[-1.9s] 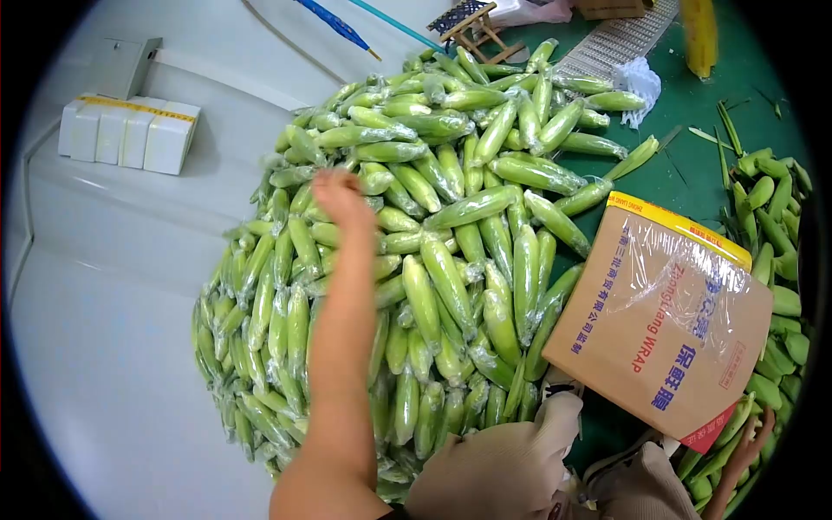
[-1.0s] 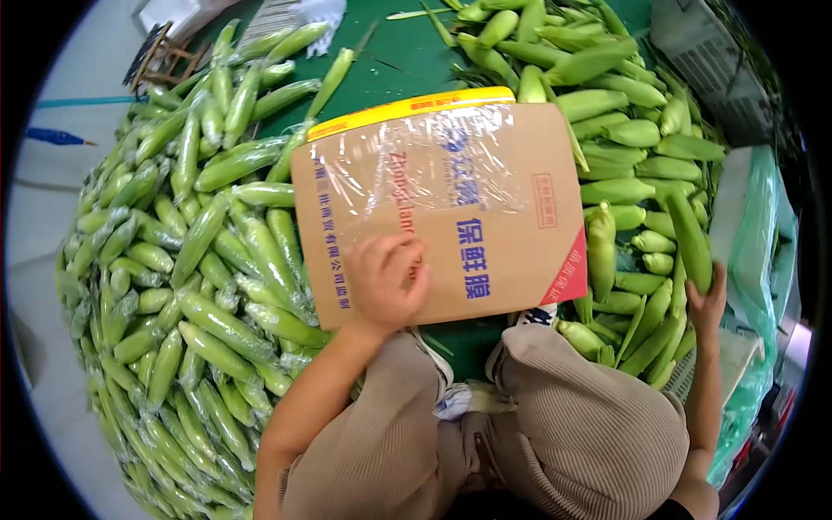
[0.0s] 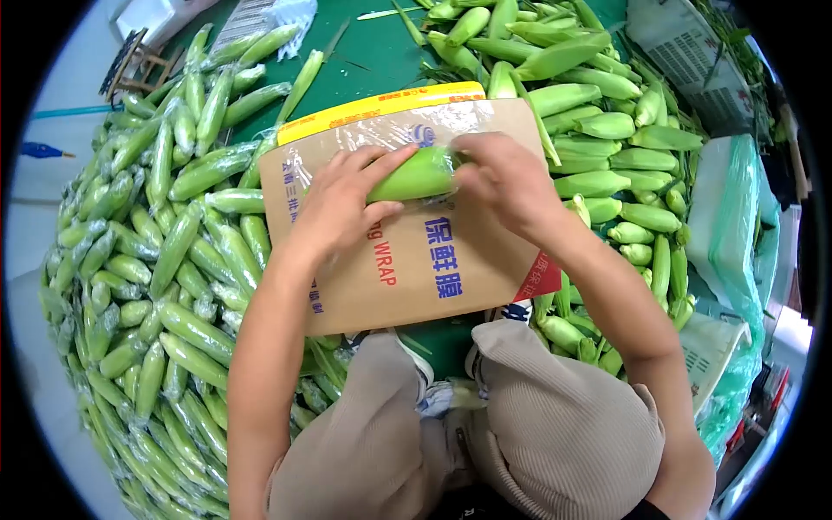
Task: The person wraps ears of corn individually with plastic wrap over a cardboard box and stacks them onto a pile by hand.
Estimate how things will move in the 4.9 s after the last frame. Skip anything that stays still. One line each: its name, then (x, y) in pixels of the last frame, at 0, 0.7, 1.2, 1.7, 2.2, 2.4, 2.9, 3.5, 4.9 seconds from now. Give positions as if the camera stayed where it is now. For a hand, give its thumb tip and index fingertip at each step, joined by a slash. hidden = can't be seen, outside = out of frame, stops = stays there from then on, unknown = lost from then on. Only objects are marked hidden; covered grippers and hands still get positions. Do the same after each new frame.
green ear of corn: (406, 175) (405, 270) (368, 164) (442, 358) (359, 345) (262, 291) hidden hidden hidden
green ear of corn with dark leaf: hidden hidden hidden hidden hidden hidden hidden (578, 239) (396, 191)
clear plastic wrap film: (383, 149) (387, 182) (388, 140) (386, 173) (388, 168) (388, 168) (388, 168) (388, 168) (388, 149)
left hand: (395, 212)/(409, 148) (375, 278)/(369, 254) (368, 177)/(381, 125) (409, 380)/(427, 346) (300, 358)/(299, 313) (262, 316)/(256, 266) (58, 343)/(58, 337) (417, 276)/(415, 230) (380, 223)/(372, 165)
right hand: (457, 180)/(457, 143) (446, 293)/(418, 243) (392, 193)/(380, 133) (371, 214)/(343, 179) (428, 361)/(404, 312) (348, 335)/(314, 258) (581, 206)/(586, 181) (549, 303)/(567, 277) (433, 209)/(425, 163)

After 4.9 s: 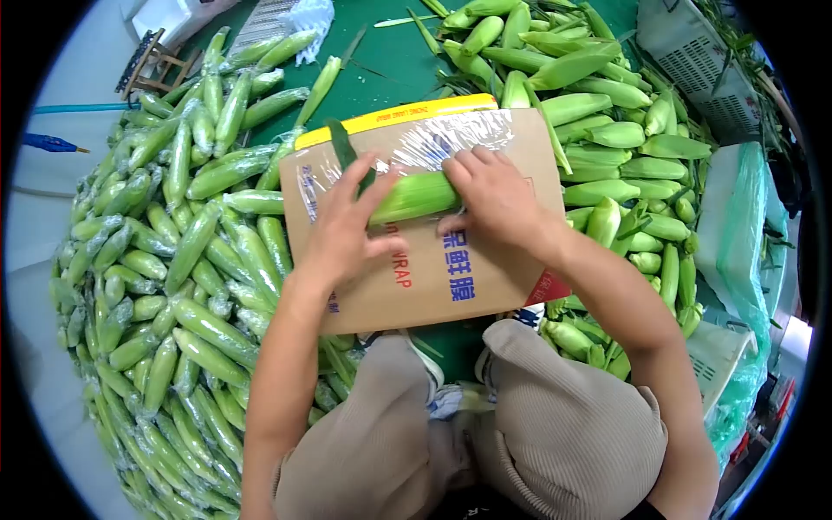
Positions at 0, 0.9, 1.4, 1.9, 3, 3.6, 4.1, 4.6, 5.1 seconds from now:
green ear of corn with dark leaf: (413, 196) (398, 222) (385, 144) (439, 237) (222, 393) (234, 447) (203, 416) (236, 337) (339, 378)
clear plastic wrap film: (406, 156) (400, 159) (407, 135) (407, 166) (403, 151) stops
left hand: (398, 226)/(391, 171) (401, 248)/(376, 209) (382, 157)/(378, 121) (411, 270)/(410, 231) (139, 385)/(148, 359) (249, 454)/(239, 378) (334, 439)/(299, 378) (327, 371)/(267, 313) (416, 382)/(379, 323)
right hand: (448, 215)/(441, 170) (435, 238)/(421, 186) (409, 172)/(411, 128) (392, 204)/(365, 158) (341, 420)/(286, 360) (357, 473)/(347, 456) (365, 446)/(319, 394) (362, 430)/(311, 343) (367, 519)/(299, 430)

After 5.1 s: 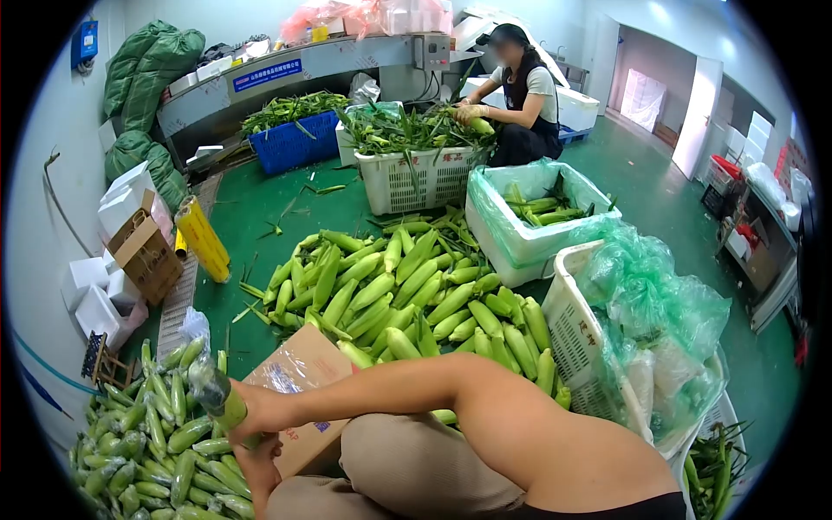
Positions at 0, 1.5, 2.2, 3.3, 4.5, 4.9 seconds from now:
green ear of corn with dark leaf: (224, 402) (224, 425) (256, 397) hidden hidden hidden
clear plastic wrap film: (283, 373) (283, 373) (283, 373) (283, 373) (283, 373) (286, 400)
left hand: (275, 434)/(250, 415) (285, 444)/(278, 429) (305, 438)/(295, 424) (244, 464)/(231, 449) (270, 405)/(248, 376) (263, 401)/(252, 375)
right hand: (236, 440)/(208, 393) (251, 457)/(219, 415) (254, 445)/(249, 426) (288, 395)/(283, 388) (274, 394)/(257, 376) (322, 387)/(304, 382)

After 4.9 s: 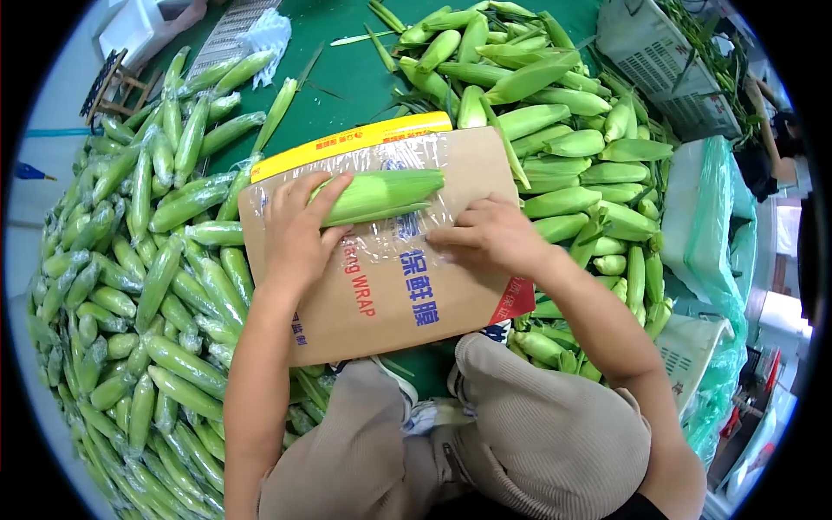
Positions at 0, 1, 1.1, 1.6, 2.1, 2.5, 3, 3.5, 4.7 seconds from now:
green ear of corn: (373, 196) (367, 294) (372, 283) (347, 217) (411, 341) (405, 403) (251, 297) hidden hidden
clear plastic wrap film: (370, 214) (354, 205) (351, 197) (374, 175) (368, 192) (363, 199) stops
left hand: (342, 230)/(346, 179) (339, 309)/(324, 290) (362, 292)/(346, 265) (328, 238)/(342, 194) (370, 378)/(383, 328) (383, 433)/(408, 382) (296, 331)/(271, 282) (104, 343)/(104, 341) (350, 245)/(349, 190)
right hand: (462, 260)/(441, 237) (409, 316)/(374, 266) (391, 293)/(367, 233) (361, 260)/(358, 198) (354, 265)/(325, 222) (448, 436)/(417, 408) (330, 389)/(307, 302) (537, 234)/(541, 216) (430, 243)/(414, 164)

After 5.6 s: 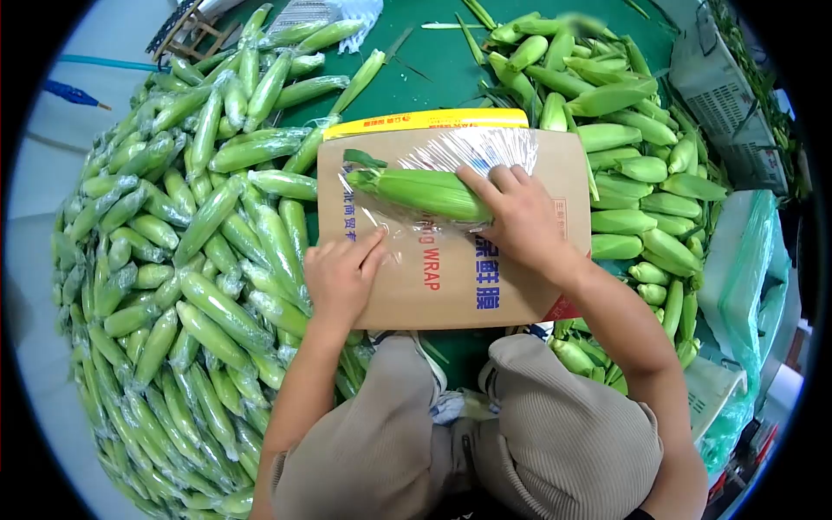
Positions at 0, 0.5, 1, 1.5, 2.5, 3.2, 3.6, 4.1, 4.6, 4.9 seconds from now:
green ear of corn: (426, 192) (443, 263) (411, 156) (454, 266) (418, 327) (36, 353) hidden hidden hidden hidden
green ear of corn: hidden hidden hidden (646, 258) hidden hidden hidden (609, 244) (609, 192) (423, 193)
clear plastic wrap film: (432, 169) (433, 183) (462, 146) (460, 172) (446, 181) stops
left hand: (384, 259)/(370, 238) (419, 272)/(420, 235) (418, 207)/(434, 149) (438, 305)/(455, 262) (399, 318)/(395, 283) (58, 324)/(63, 310) (448, 284)/(456, 241) (439, 284)/(441, 241) (458, 294)/(464, 258) (436, 284)/(423, 247)
right hand: (479, 226)/(462, 170) (468, 283)/(455, 225) (443, 196)/(447, 149) (431, 230)/(412, 177) (456, 377)/(435, 311) (459, 380)/(441, 347) (615, 236)/(625, 224) (604, 232)/(605, 234) (593, 254)/(636, 205) (479, 216)/(455, 157)

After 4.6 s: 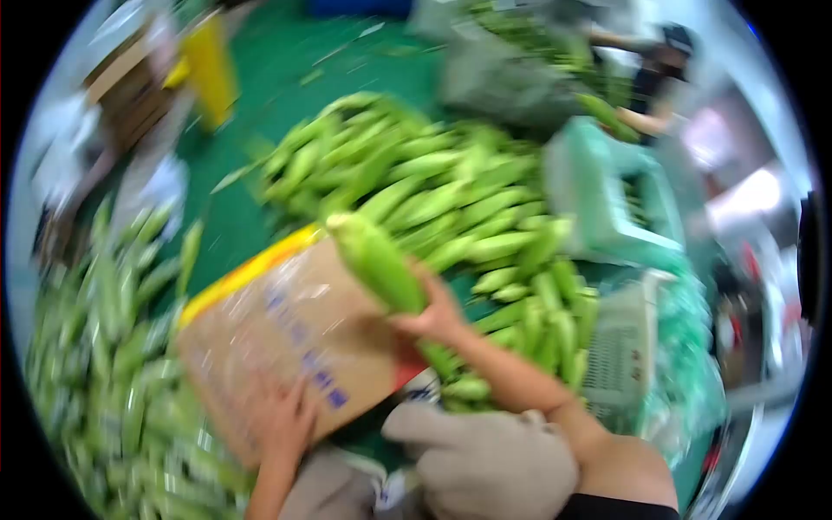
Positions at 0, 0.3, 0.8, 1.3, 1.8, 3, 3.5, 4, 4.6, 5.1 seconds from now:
green ear of corn: (378, 264) (238, 352) (260, 332) (243, 348) (270, 379) (346, 426) (339, 456) hidden hidden hidden
clear plastic wrap film: (273, 312) (273, 312) (279, 337) (254, 319) (263, 335) (269, 326) (259, 334) stops
left hand: (314, 407)/(302, 379) (285, 410)/(254, 390) (252, 363)/(234, 329) (262, 409)/(220, 377) (217, 432)/(223, 428) (329, 468)/(324, 436) (312, 468)/(303, 438) unknown
right hand: (389, 321)/(404, 259) (283, 348)/(240, 318) (350, 359)/(331, 346) (288, 347)/(268, 313) (319, 378)/(298, 357) (271, 387)/(238, 366) (397, 473)/(368, 447) (325, 453)/(279, 410) (480, 326)/(491, 302) (508, 343)/(501, 314)

